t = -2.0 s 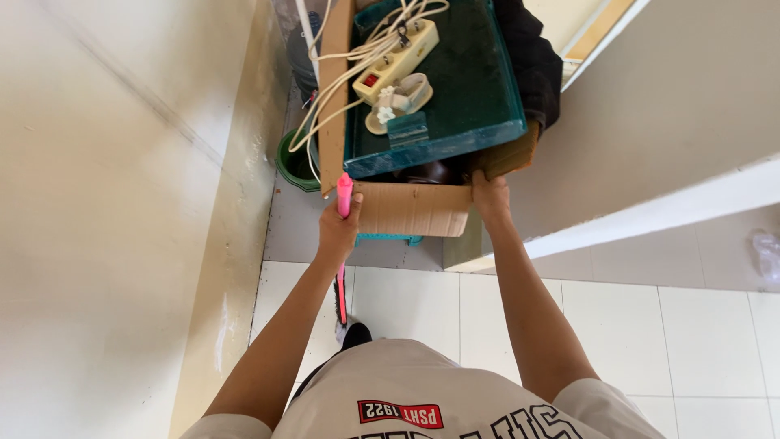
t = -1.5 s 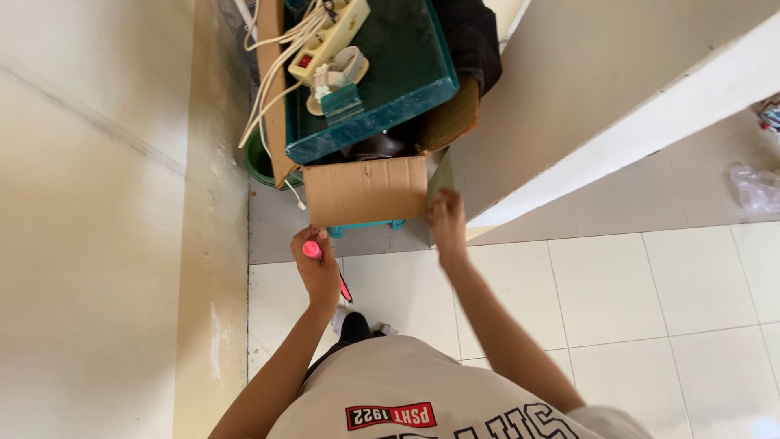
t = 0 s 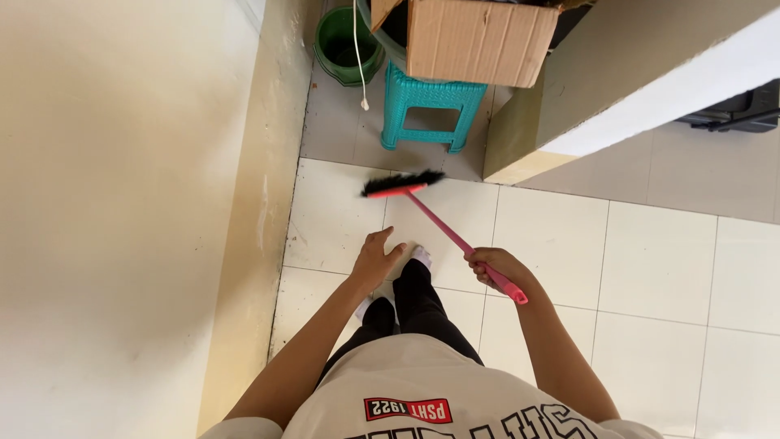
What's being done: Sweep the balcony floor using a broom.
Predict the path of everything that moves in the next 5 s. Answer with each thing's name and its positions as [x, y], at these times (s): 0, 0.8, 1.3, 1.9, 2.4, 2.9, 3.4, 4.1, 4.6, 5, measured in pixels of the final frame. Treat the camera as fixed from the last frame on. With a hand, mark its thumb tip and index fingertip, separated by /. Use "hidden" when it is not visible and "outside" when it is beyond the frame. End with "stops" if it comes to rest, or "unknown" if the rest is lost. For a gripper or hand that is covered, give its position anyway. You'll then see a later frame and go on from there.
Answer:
pink broom with black bristles: [439, 223] [435, 259] [496, 230] [522, 144] [530, 217] [506, 274] [503, 246] [405, 246] [549, 414] [534, 405]
left hand: [404, 246]/[390, 228] [387, 273]/[379, 252] [425, 264]/[412, 248] [481, 265]/[466, 249] [471, 332]/[453, 317] [508, 398]/[486, 385] [516, 376]/[496, 368] [559, 416]/[538, 413] outside outside
right hand: [467, 255]/[469, 260] [464, 315]/[466, 318] [535, 241]/[536, 243] [545, 179]/[544, 183] [568, 248]/[562, 249] [591, 300]/[582, 286] [555, 255]/[550, 248] [447, 234]/[444, 228] [559, 346]/[544, 342] [569, 361]/[560, 352]

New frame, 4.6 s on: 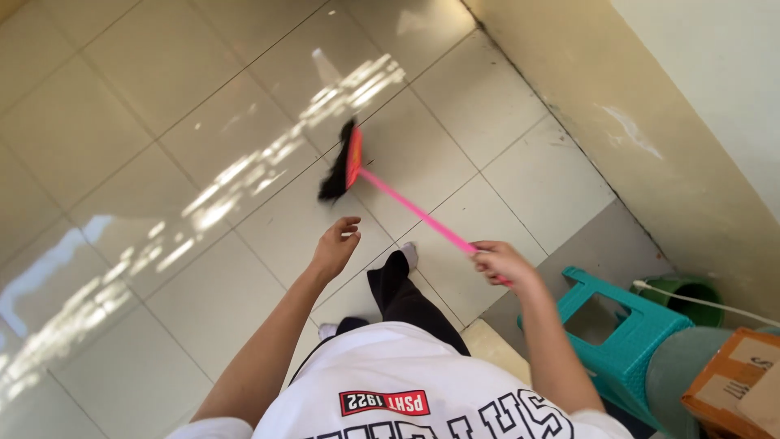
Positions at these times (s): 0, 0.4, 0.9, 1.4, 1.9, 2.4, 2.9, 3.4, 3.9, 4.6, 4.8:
pink broom with black bristles: [408, 206] [394, 202] [258, 254] [304, 131] [106, 241] [99, 187] outside [11, 252] outside outside outside
left hand: [357, 233]/[357, 219] [248, 328]/[247, 313] [217, 342]/[217, 328] [189, 308]/[188, 296] [124, 318]/[126, 307] [36, 398]/[40, 386] outside/[3, 413] outside outside outside outside
right hand: [472, 258]/[467, 250] [402, 258]/[409, 257] [329, 271]/[332, 261] [321, 166]/[324, 165] [164, 218]/[170, 222] [137, 208]/[141, 206] outside/[1, 306] [30, 262]/[30, 261] outside outside outside

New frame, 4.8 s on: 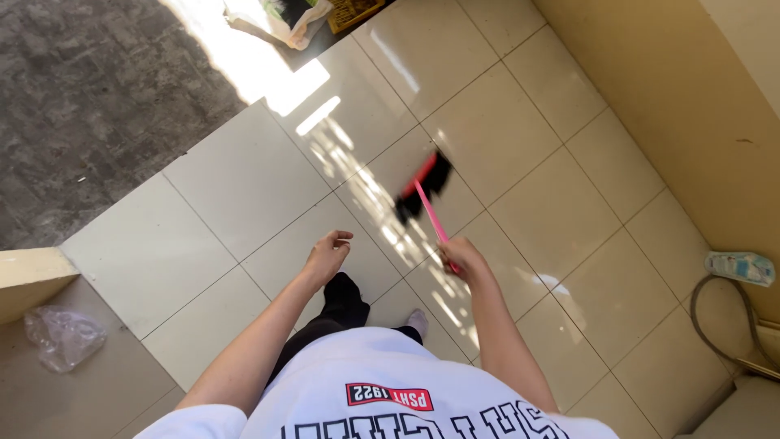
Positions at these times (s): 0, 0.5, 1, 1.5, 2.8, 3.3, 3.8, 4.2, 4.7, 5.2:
pink broom with black bristles: [431, 216] [428, 206] [317, 134] [518, 46] [366, 7] [271, 22] [330, 205] [241, 244] [146, 132] [94, 204]
left hand: [346, 246]/[349, 236] [316, 206]/[322, 199] [290, 202]/[295, 194] [349, 104]/[351, 103] [212, 20]/[221, 20] [210, 22]/[225, 18] [160, 134]/[175, 128] [112, 162]/[128, 157] [5, 144]/[24, 138] [9, 144]/[30, 140]
right hand: [437, 242]/[444, 251] [430, 256]/[434, 262] [352, 173]/[356, 178] [528, 103]/[532, 103] [356, 46]/[364, 52] [295, 84]/[302, 82] [309, 265]/[321, 264] [217, 280]/[218, 289] [150, 203]/[161, 200] [76, 250]/[80, 251]

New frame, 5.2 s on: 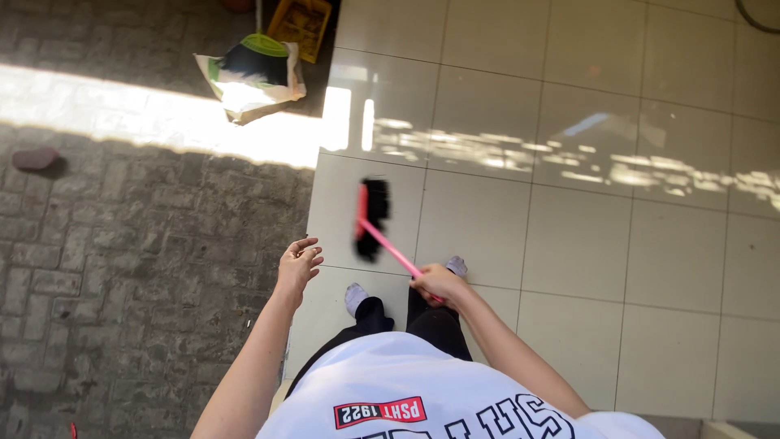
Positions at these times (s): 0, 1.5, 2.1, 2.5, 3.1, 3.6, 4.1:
pink broom with black bristles: [390, 248] [576, 151] [630, 73] [493, 23] outside outside outside
left hand: [314, 250]/[315, 242] [541, 175]/[535, 170] [524, 70]/[521, 69] outside outside outside outside
right hand: [412, 283]/[412, 284] [622, 205]/[613, 202] [608, 110]/[609, 114] [533, 53]/[531, 56] outside outside outside

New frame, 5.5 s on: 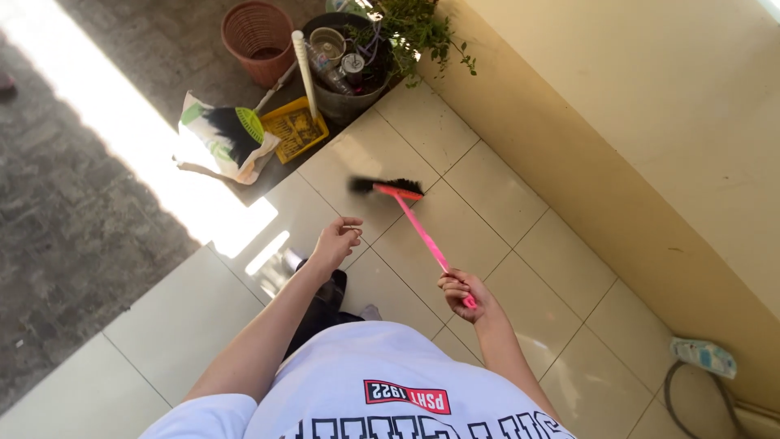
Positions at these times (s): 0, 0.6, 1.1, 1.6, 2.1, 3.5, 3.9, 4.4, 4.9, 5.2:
pink broom with black bristles: [422, 234] [364, 298] [310, 368] outside outside outside outside outside outside outside
left hand: [355, 233]/[360, 224] [285, 294]/[293, 279] [200, 361]/[212, 345] [196, 433]/[212, 412] outside outside outside outside outside outside
right hand: [450, 268]/[453, 277] [379, 362]/[388, 367] outside outside outside outside outside outside outside outside

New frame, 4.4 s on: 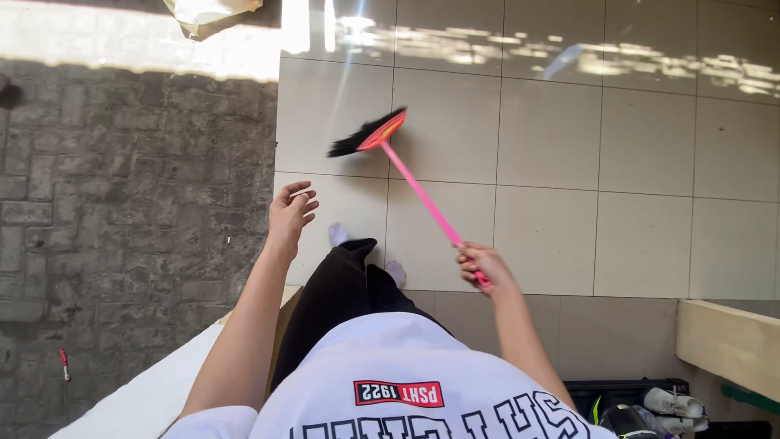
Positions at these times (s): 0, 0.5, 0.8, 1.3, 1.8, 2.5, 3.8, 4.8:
pink broom with black bristles: [422, 194] [450, 243] [334, 237] [416, 208] [319, 254] [491, 174] [420, 3] outside
left hand: [305, 195]/[308, 184] [280, 230]/[284, 219] [276, 234]/[278, 223] [298, 220]/[302, 209] [285, 222]/[288, 212] [318, 165]/[322, 156] outside outside
right hand: [461, 248]/[454, 248] [456, 293]/[463, 288] [372, 270]/[373, 273] [445, 276]/[448, 259] [365, 286]/[361, 281] [489, 224]/[490, 224] [439, 37]/[438, 47] [734, 20]/[726, 27]

